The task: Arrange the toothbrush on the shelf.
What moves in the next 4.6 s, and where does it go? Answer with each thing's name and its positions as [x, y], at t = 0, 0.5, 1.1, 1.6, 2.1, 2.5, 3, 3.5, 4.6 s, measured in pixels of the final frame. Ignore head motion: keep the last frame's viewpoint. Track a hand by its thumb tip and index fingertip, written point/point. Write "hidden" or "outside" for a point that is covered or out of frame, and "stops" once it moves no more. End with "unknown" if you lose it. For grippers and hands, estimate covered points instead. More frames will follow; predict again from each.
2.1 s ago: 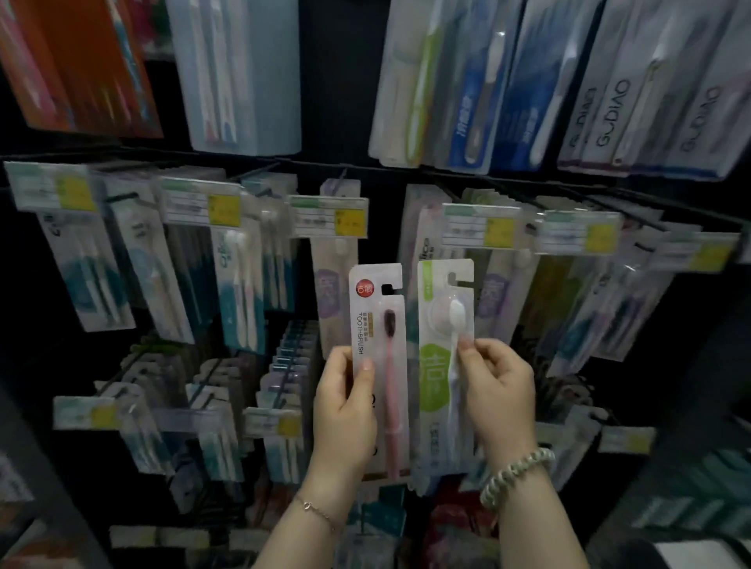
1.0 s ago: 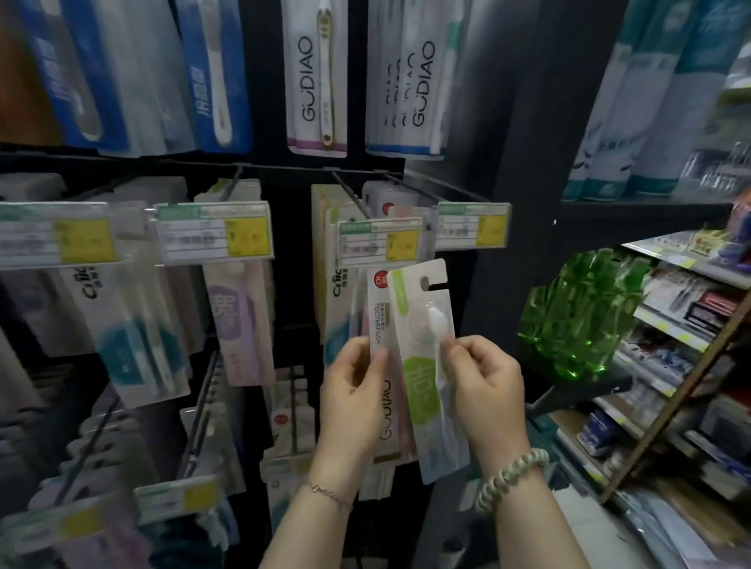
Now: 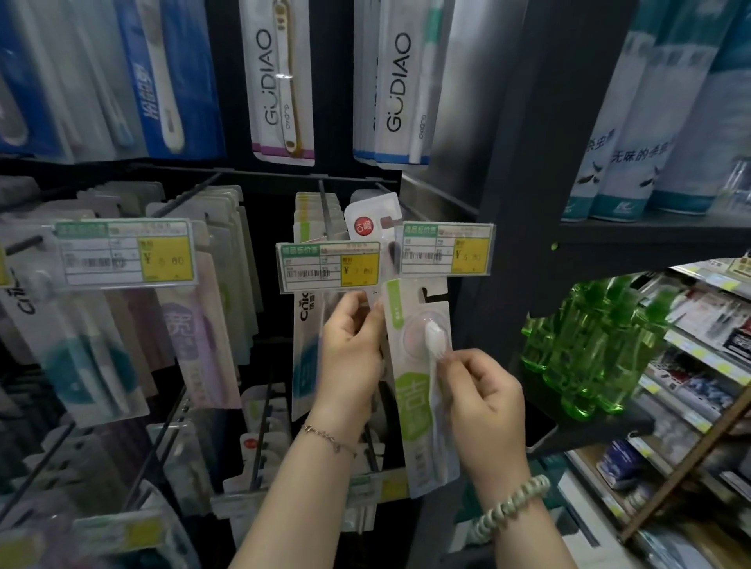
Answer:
pink Gudiao toothbrush pack: [378, 299] [385, 309] [373, 326] stops
green-label white toothbrush pack: [422, 385] [423, 382] [401, 394] [368, 409] [353, 409] [326, 410] [220, 394] [162, 359] [161, 348]
Cnice twin pack, pink and purple brushes: [307, 338] [307, 338] [307, 338] [317, 332] [304, 339] [263, 370] [100, 421] outside outside
left hand: [385, 297]/[396, 296] [389, 311]/[400, 303] [367, 331]/[371, 305] [307, 315]/[295, 297] [278, 296]/[286, 300] [223, 320]/[235, 327] [48, 370]/[54, 373] outside outside
right hand: [443, 351]/[431, 376] [447, 349]/[432, 376] [429, 363]/[413, 391] [394, 378]/[382, 408] [377, 369]/[370, 406] [353, 373]/[343, 406] [244, 352]/[240, 387] [192, 301]/[192, 337] [208, 323]/[215, 326]

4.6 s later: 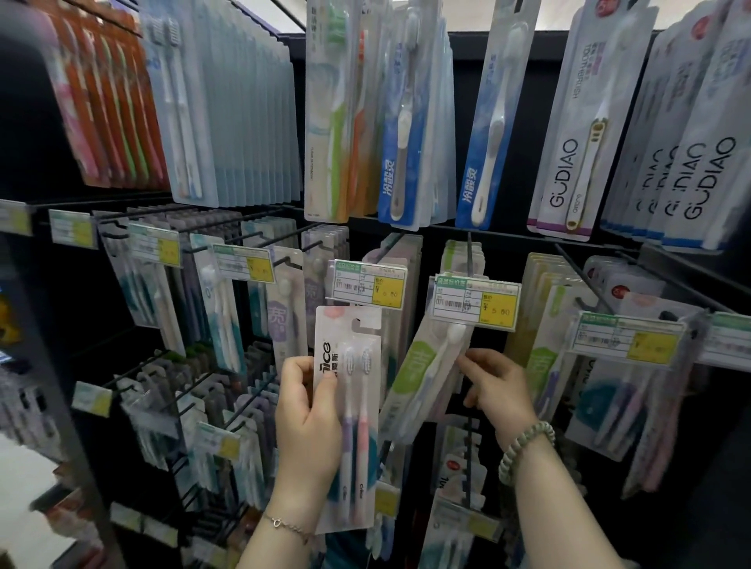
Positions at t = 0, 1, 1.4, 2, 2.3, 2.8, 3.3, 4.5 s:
green-label white toothbrush pack: [425, 364] [447, 360] stops
Cnice twin pack, pink and purple brushes: [349, 417] [361, 405] [356, 409] [355, 415] [359, 412] [357, 407] [359, 411] [331, 479]
purple-label purple toothbrush pack: [446, 393] [477, 387] [479, 385] [475, 381] [481, 379] [481, 373] [471, 370] [444, 481]
left hand: [327, 366]/[332, 373] [346, 364]/[349, 355] [340, 370]/[344, 358] [337, 376]/[340, 364] [341, 371]/[344, 359] [340, 368]/[343, 358] [341, 371]/[343, 360] [318, 433]/[319, 416]
right hand: [457, 353]/[459, 356] [476, 344]/[472, 345] [482, 344]/[476, 343] [480, 340]/[474, 345] [488, 347]/[486, 353] [490, 341]/[485, 344] [481, 341]/[474, 336] [468, 471]/[458, 483]

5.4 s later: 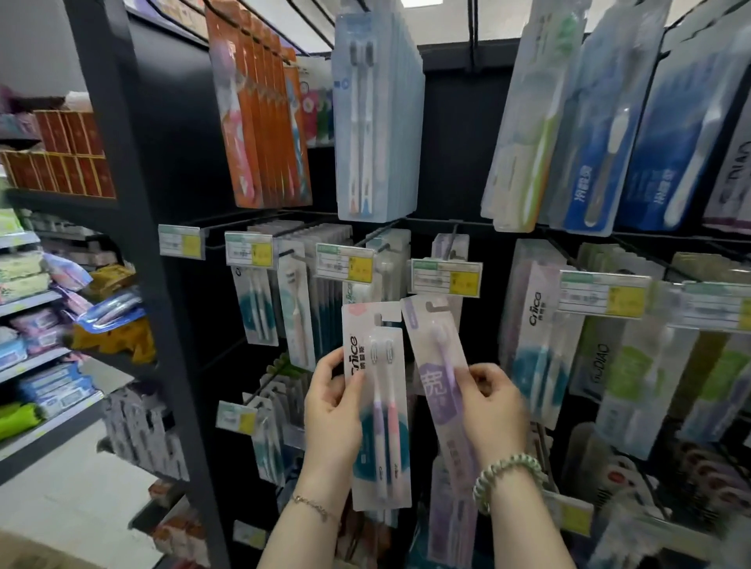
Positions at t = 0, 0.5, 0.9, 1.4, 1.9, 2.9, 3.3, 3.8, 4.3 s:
Cnice twin pack, pink and purple brushes: [378, 405] [367, 376] [355, 371] [288, 356] [233, 330] [236, 307] [244, 308] [243, 300] [243, 300]
purple-label purple toothbrush pack: [444, 387] [452, 360] [441, 332] [436, 328] stops
pale teal-label toothbrush pack: [297, 311] [297, 311] [297, 311] [297, 311] [297, 311] [295, 308] [289, 315] [289, 315] [306, 339]
left hand: [359, 369]/[357, 344] [349, 342]/[347, 319] [338, 338]/[335, 316] [273, 325]/[273, 306] [215, 299]/[214, 283] [220, 276]/[221, 257] [225, 282]/[229, 260] [227, 305]/[219, 292] [285, 316]/[286, 309]
right hand: [461, 361]/[458, 378] [468, 334]/[461, 348] [448, 345]/[450, 342] [357, 335]/[348, 344] [304, 316]/[298, 318] [293, 291]/[298, 302] [296, 293]/[293, 305] [290, 292]/[290, 298] [311, 307]/[308, 323]

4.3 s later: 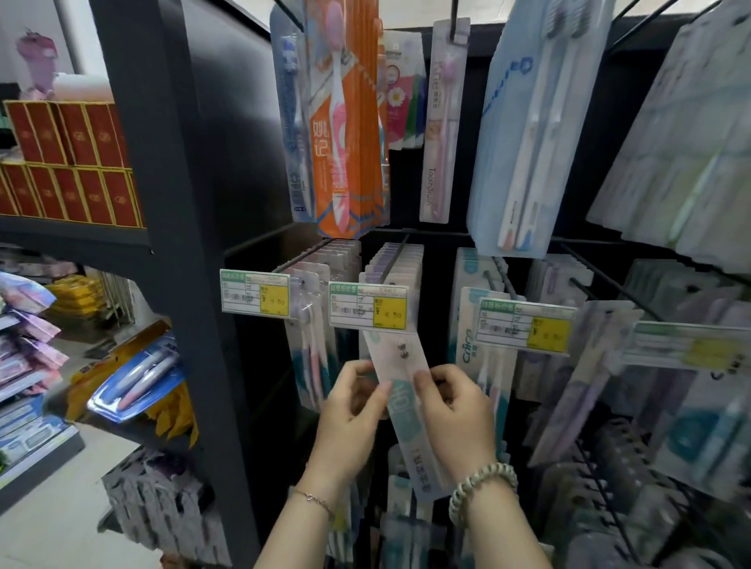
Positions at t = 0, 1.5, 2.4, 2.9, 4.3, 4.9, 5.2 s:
pale teal-label toothbrush pack: [408, 405] [591, 456] outside outside [727, 410] [725, 417] outside
Cnice twin pack, teal and white brushes: [710, 422] [710, 422] [699, 395] [693, 380] [676, 381] [690, 382] [687, 386]
purple-label white toothbrush pack: hidden hidden hidden hidden [708, 343] [692, 376] [740, 410]
left hand: [390, 381]/[390, 372] [571, 459]/[551, 397] [703, 463]/[697, 440] [716, 389]/[694, 373] [656, 368]/[671, 378] [665, 375]/[697, 388] [667, 379]/[679, 383]
right hand: [421, 367]/[418, 388] [599, 420]/[596, 446] outside outside [730, 384]/[714, 379] [725, 388]/[722, 393] [741, 377]/[739, 386]

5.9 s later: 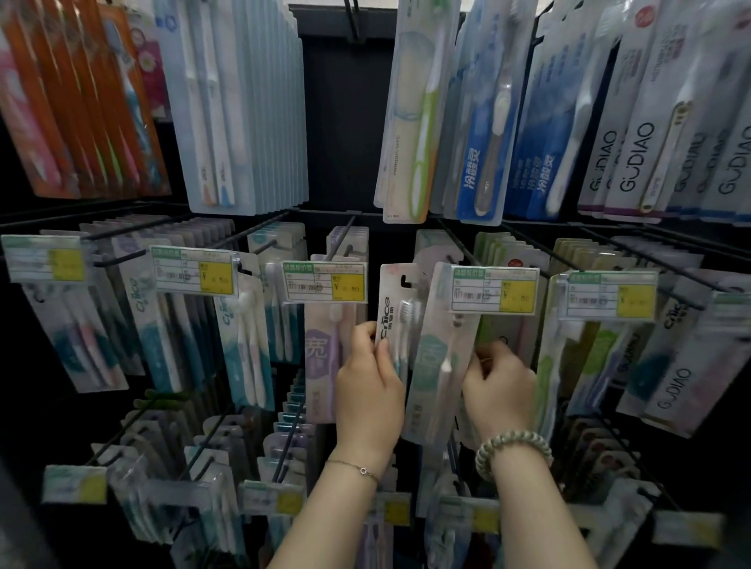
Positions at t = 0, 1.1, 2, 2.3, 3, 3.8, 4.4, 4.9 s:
Cnice twin pack, teal and white brushes: [399, 340] [398, 402] [292, 427] [269, 403] [266, 391] [267, 385] [180, 377] [105, 369]
purple-label white toothbrush pack: hidden [530, 410] [364, 439] [326, 394] [326, 358] [339, 345] [325, 337] [325, 337]
left hand: [383, 339]/[392, 332] [386, 405]/[399, 412] [238, 409]/[256, 408] [212, 371]/[227, 377] [212, 355]/[225, 358] [210, 351]/[222, 351] [94, 345]/[111, 351] [2, 339]/[16, 337]
right hand: [477, 350]/[471, 357] [555, 411]/[551, 429] [386, 406]/[384, 428] [344, 358]/[340, 379] [346, 331]/[343, 344] [363, 338]/[355, 353] [205, 358]/[212, 370] [119, 367]/[130, 375]

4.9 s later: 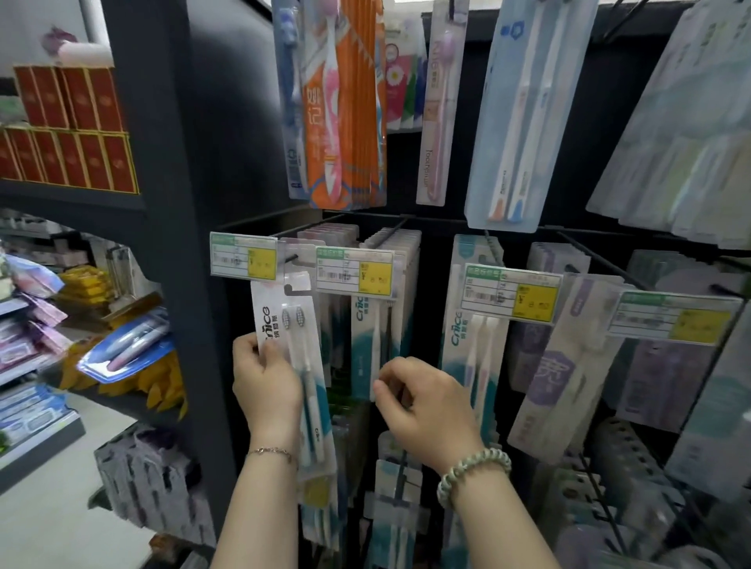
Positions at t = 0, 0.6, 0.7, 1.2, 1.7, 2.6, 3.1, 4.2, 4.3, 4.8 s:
Cnice twin pack, teal and white brushes: [296, 370] [303, 342] [307, 338] [279, 320] [279, 320] hidden hidden hidden hidden hidden
rounded pink twin toothbrush pack: [663, 364] [663, 364] [663, 364] [663, 364] [663, 364] [663, 364] [695, 301] [698, 379] [705, 388] [744, 428]
left hand: [264, 340]/[274, 338] [274, 300]/[284, 296] [278, 311]/[286, 303] [365, 359]/[360, 360] [550, 434]/[545, 430] [652, 355]/[635, 334] [681, 347]/[680, 347] [663, 365]/[660, 375] [667, 368]/[663, 380] [684, 398]/[694, 414]
right hand: [374, 379]/[378, 388] [366, 374]/[366, 385] [369, 375]/[371, 384] [398, 376]/[403, 374] [556, 406]/[550, 403] outside/[744, 436] outside outside outside outside

